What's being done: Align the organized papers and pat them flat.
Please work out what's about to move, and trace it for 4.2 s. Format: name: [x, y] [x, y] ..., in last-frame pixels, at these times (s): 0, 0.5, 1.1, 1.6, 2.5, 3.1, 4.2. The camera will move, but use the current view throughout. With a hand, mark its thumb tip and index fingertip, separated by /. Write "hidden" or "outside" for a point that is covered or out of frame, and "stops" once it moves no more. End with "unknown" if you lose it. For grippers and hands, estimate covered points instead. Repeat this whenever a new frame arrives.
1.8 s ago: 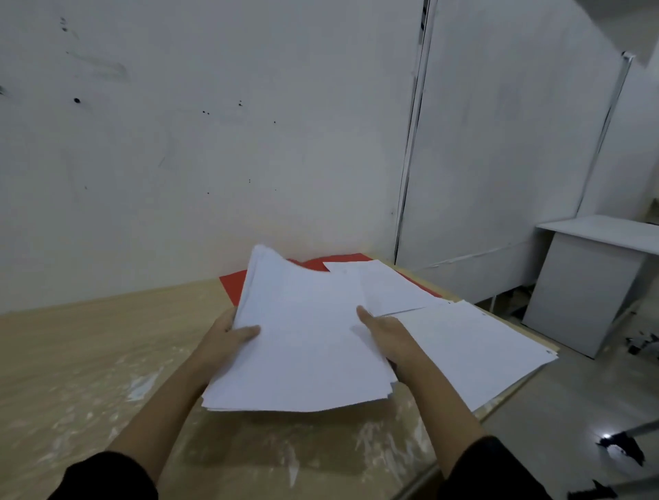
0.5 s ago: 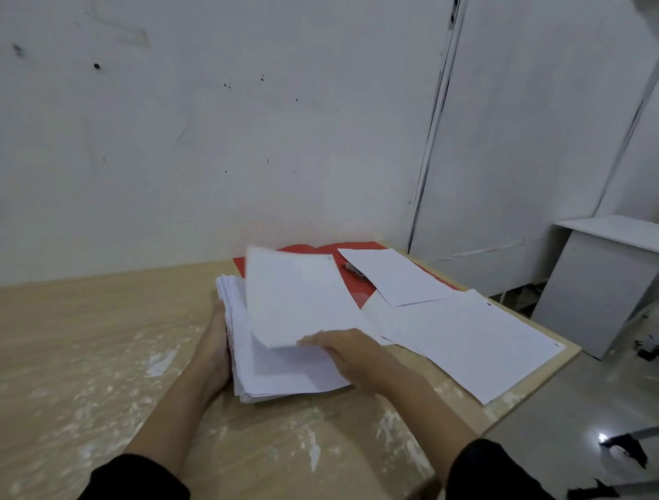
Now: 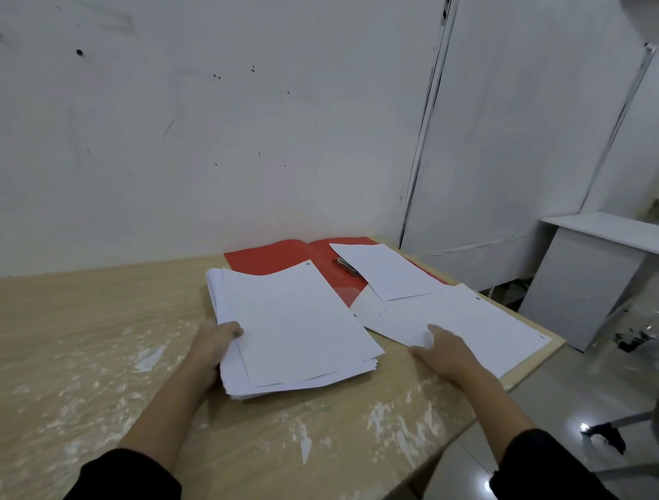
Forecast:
stack of white papers: [293, 330] [291, 331] [278, 351] [288, 331] [289, 331] [291, 330] [276, 341]
white paper sheet: [479, 328] [426, 290] [282, 309] [285, 325] [286, 324] [288, 323] hidden
white sheet with rust-stained corners: [386, 312] [386, 312] [386, 312] [420, 318] [421, 317] [389, 280] [288, 304]
left hand: [240, 330]/[240, 327] [240, 336]/[239, 329] [243, 294]/[244, 306] [245, 331]/[243, 325] [245, 328]/[240, 321] [245, 327]/[244, 321] [209, 285]/[248, 295]
right hand: [410, 346]/[427, 330] [412, 306]/[406, 290] [318, 345]/[293, 340] [371, 325]/[375, 327] [361, 320]/[365, 306] [389, 260]/[392, 260] [272, 335]/[271, 342]

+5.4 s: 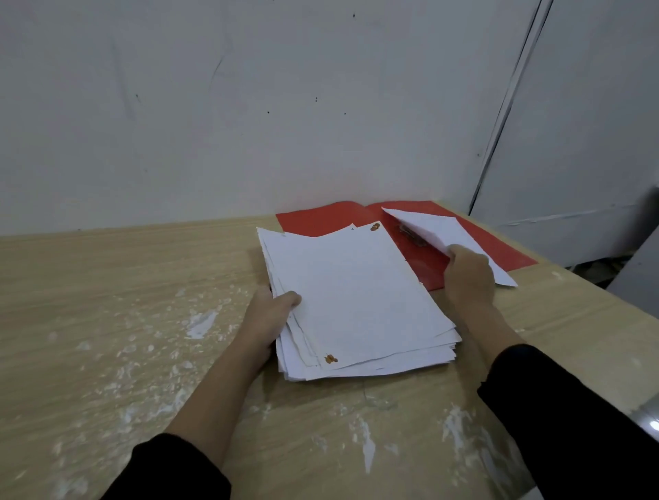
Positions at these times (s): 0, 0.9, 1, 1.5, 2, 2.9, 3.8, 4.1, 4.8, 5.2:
stack of white papers: [350, 307] [344, 304] [348, 289] [263, 195] [142, 244] [131, 249] [111, 253] [110, 253] [126, 242] [145, 239]
white paper sheet: [448, 240] [349, 292] [352, 282] hidden hidden hidden hidden hidden hidden hidden
left hand: [297, 296]/[291, 292] [298, 292]/[285, 268] [296, 286]/[285, 260] [174, 233]/[128, 152] [69, 275]/[15, 229] outside outside outside outside outside
right hand: [465, 261]/[450, 254] [375, 300]/[382, 271] [399, 288]/[424, 259] [338, 181]/[373, 148] [209, 260]/[260, 180] [201, 217]/[250, 152] [189, 207]/[234, 151] [238, 97]/[247, 87] outside [228, 218]/[272, 145]

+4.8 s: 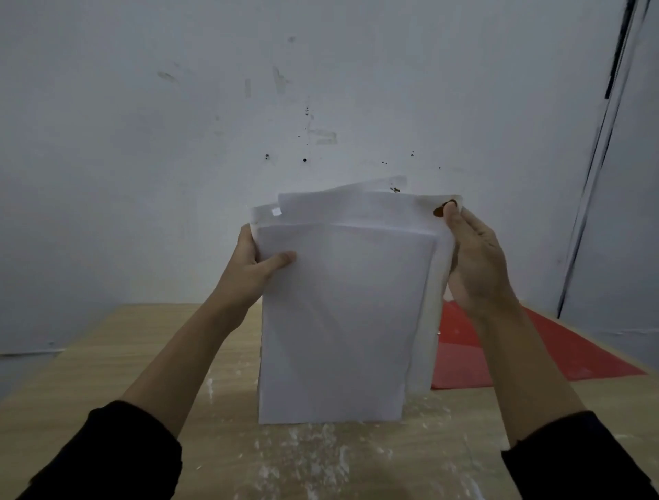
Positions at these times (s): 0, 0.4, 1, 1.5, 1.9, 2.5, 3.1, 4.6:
stack of white papers: [342, 309] [340, 308] [328, 312] [323, 337] [304, 369] [294, 421] [289, 417] [291, 426]
left hand: [289, 249]/[277, 222] [290, 249]/[284, 232] [269, 252]/[248, 213] [291, 306]/[283, 290] [275, 320]/[271, 317] [264, 379]/[251, 371] [246, 357]/[241, 351] [249, 355]/[240, 364]
right hand: [443, 205]/[422, 208] [390, 301]/[406, 259] [375, 318]/[372, 296] [370, 320]/[370, 300] [364, 325]/[360, 319] [347, 401]/[350, 386] [360, 369]/[358, 369] [363, 381]/[354, 377]

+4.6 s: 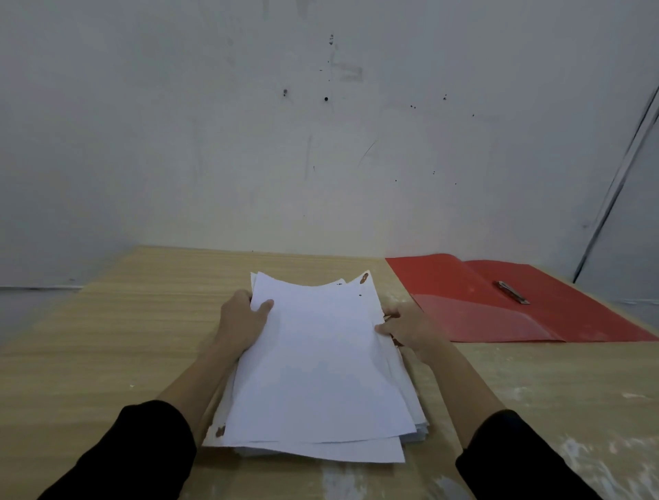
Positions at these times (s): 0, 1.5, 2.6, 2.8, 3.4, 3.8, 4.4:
stack of white papers: [319, 361] [325, 383] [336, 410] [336, 410] [326, 372] [321, 374] [328, 357]
white sheet with rust-stained corners: hidden [232, 322] [290, 345] [313, 356] hidden hidden hidden
white paper sheet: hidden [232, 297] [290, 321] [319, 340] hidden hidden hidden
left hand: [267, 299]/[258, 307] [179, 292]/[165, 292] [248, 306]/[242, 300] [276, 315]/[259, 304] [272, 331]/[263, 315] [276, 337]/[267, 322] [281, 310]/[263, 285]
right hand: [379, 330]/[371, 325] [357, 346]/[383, 330] [399, 345]/[399, 353] [386, 317]/[390, 337] [359, 343]/[374, 342] [363, 351]/[371, 344] [369, 338]/[370, 309]

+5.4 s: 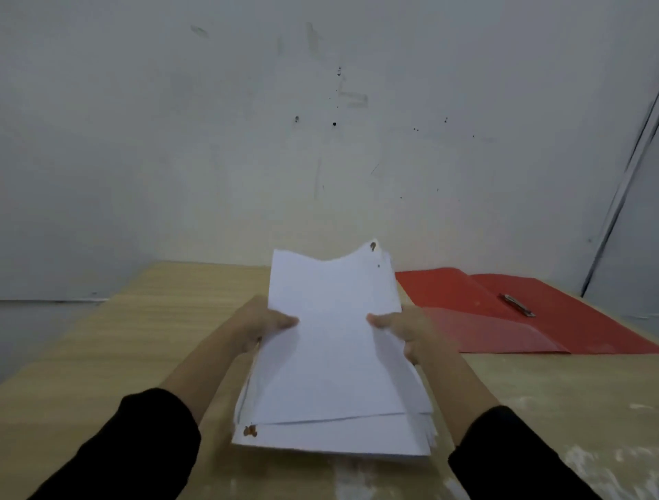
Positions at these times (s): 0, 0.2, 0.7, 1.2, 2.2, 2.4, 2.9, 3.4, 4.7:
stack of white papers: [332, 350] [330, 367] [332, 367] [334, 256] [327, 256] [325, 257] [327, 249] [324, 258] [329, 258]
left hand: [296, 324]/[293, 317] [293, 338]/[281, 321] [294, 335]/[288, 321] [292, 247]/[265, 214] [278, 250]/[274, 234] [276, 247]/[254, 217] [351, 199]/[382, 149] [285, 233]/[258, 202] [289, 152]/[278, 161]
right hand: [366, 320]/[377, 315] [369, 343]/[381, 335] [366, 347]/[379, 341] [380, 247]/[391, 234] [367, 272]/[367, 253] [369, 267]/[366, 256] [371, 265]/[364, 248] [387, 235]/[375, 237] [383, 183]/[391, 194]

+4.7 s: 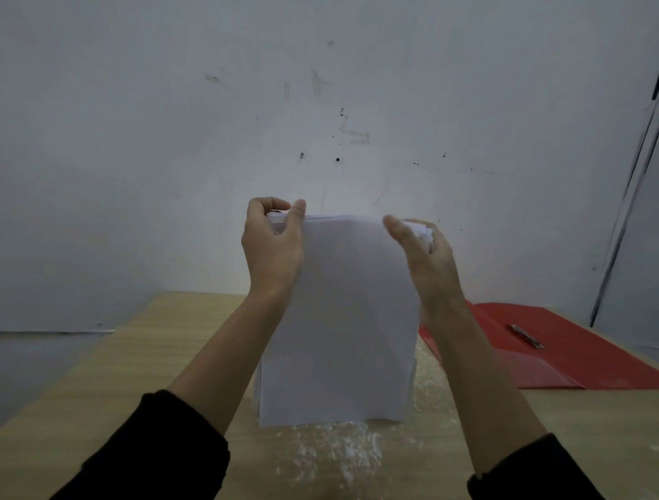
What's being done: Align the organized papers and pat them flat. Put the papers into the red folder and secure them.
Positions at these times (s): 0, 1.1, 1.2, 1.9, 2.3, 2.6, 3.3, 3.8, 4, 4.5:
stack of white papers: [340, 320] [337, 311] [335, 311] [338, 304] [344, 327] [350, 341] [336, 329] [315, 320] [313, 325] [323, 332]
red folder with metal clip: [515, 345] [515, 345] [515, 345] [515, 345] [515, 345] [515, 345] [507, 341] [491, 382] [477, 402] [442, 411]
left hand: [296, 194]/[285, 201] [295, 294]/[279, 282] [290, 316]/[281, 300] [291, 317]/[281, 297] [311, 322]/[302, 307] [317, 350]/[311, 331] [311, 338]/[299, 324] [290, 338]/[281, 322] [288, 343]/[280, 327] [295, 351]/[289, 332]
right hand: [387, 223]/[394, 231] [375, 291]/[380, 289] [369, 304]/[376, 300] [365, 337]/[368, 325] [384, 337]/[383, 322] [397, 328]/[396, 342] [457, 362]/[472, 349] [411, 408]/[424, 387] [431, 402]/[432, 380] [415, 448]/[420, 406]

